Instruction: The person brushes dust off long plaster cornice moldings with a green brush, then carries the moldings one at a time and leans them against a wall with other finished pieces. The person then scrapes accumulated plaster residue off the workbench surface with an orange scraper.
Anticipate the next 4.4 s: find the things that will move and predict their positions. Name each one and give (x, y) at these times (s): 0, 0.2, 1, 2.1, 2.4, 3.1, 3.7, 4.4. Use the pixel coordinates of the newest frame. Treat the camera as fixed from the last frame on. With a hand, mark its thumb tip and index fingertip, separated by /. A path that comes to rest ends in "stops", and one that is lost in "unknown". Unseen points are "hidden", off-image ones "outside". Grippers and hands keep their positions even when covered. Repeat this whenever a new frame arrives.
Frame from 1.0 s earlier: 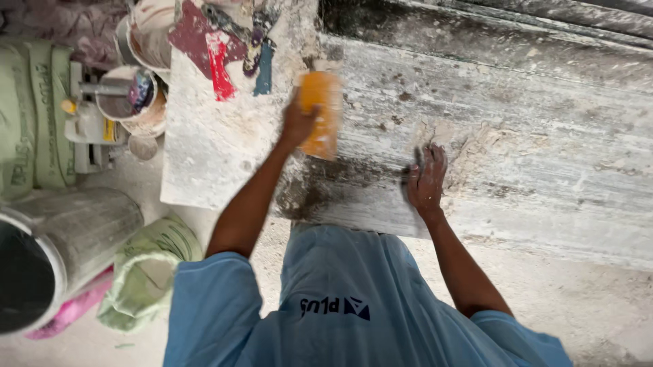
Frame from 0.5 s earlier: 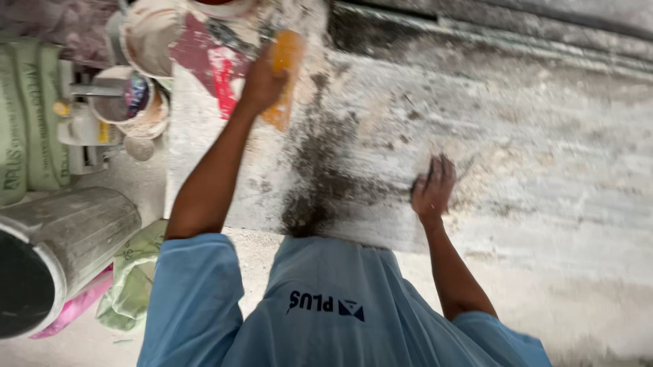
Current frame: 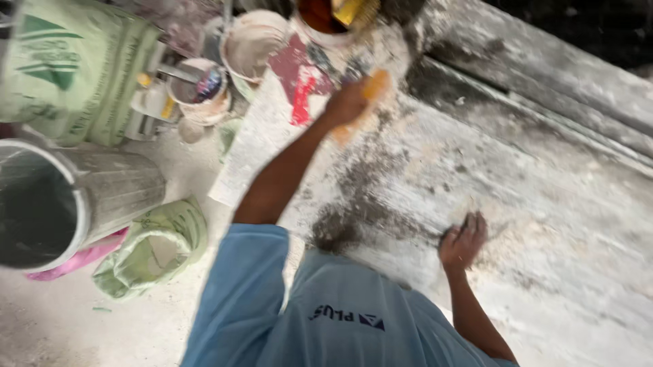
orange plastic scraper: (361, 105) (342, 98) (471, 177) (408, 196) (533, 236) (583, 224) (521, 284) (480, 306)
left hand: (367, 97)/(368, 64) (360, 95)/(359, 71) (478, 168)/(481, 139) (427, 187)/(421, 170) (538, 229)/(532, 204) (587, 214)/(591, 191) (515, 281)/(516, 264) (484, 308)/(486, 315)
right hand: (457, 222)/(472, 206) (462, 223)/(478, 208) (487, 236)/(503, 226) (561, 288)/(583, 274) (587, 300)/(608, 293) (582, 296)/(602, 285) (588, 304)/(610, 292) outside

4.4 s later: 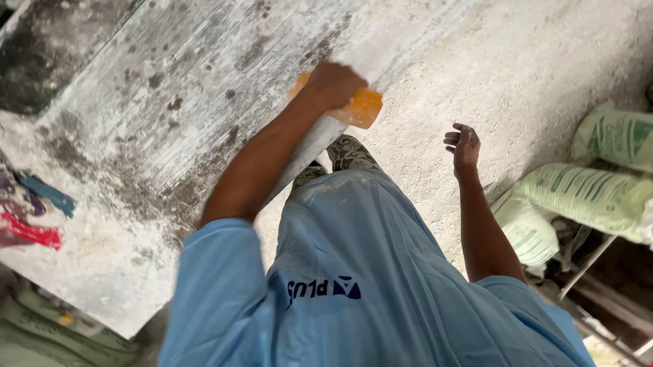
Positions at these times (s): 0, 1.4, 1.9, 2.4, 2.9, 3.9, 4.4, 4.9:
orange plastic scraper: (339, 101) (422, 13) (343, 36) outside (244, 63) outside outside outside
left hand: (341, 98)/(352, 98) (426, 33)/(439, 21) (347, 36)/(340, 35) outside (248, 36)/(225, 38) outside outside outside
right hand: (467, 123)/(455, 121) (521, 78)/(514, 70) outside outside outside outside outside outside

